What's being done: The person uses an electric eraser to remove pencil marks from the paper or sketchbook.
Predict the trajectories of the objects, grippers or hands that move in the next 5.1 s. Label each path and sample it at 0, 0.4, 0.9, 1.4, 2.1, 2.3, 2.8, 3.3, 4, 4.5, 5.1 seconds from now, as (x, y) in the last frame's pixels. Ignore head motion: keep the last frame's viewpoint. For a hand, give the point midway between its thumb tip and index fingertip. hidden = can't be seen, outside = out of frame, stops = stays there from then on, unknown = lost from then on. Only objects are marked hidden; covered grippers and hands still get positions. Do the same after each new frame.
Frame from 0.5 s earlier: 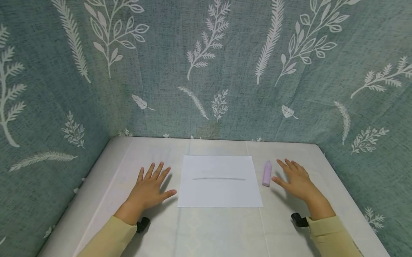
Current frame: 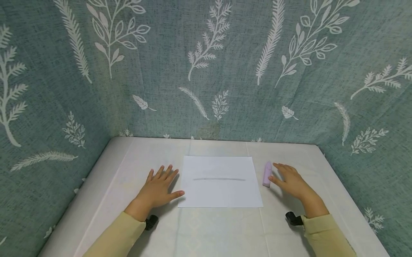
left hand: (176, 180) (180, 181) (184, 181) unknown

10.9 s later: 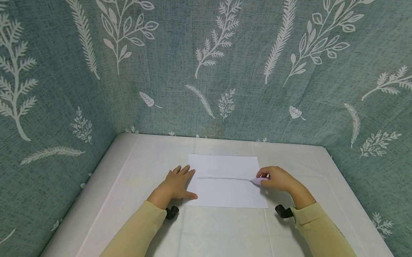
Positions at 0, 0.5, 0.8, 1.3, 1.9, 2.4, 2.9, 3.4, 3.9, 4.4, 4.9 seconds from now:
lilac electric eraser: (260, 181) (261, 179) (260, 180) (260, 181) (260, 180) (259, 180) (260, 180) (259, 180) (258, 181) (260, 174) (258, 170)
right hand: (254, 180) (254, 179) (253, 180) (253, 180) (253, 179) (253, 179) (253, 179) (252, 178) (251, 179) (253, 173) (252, 170)

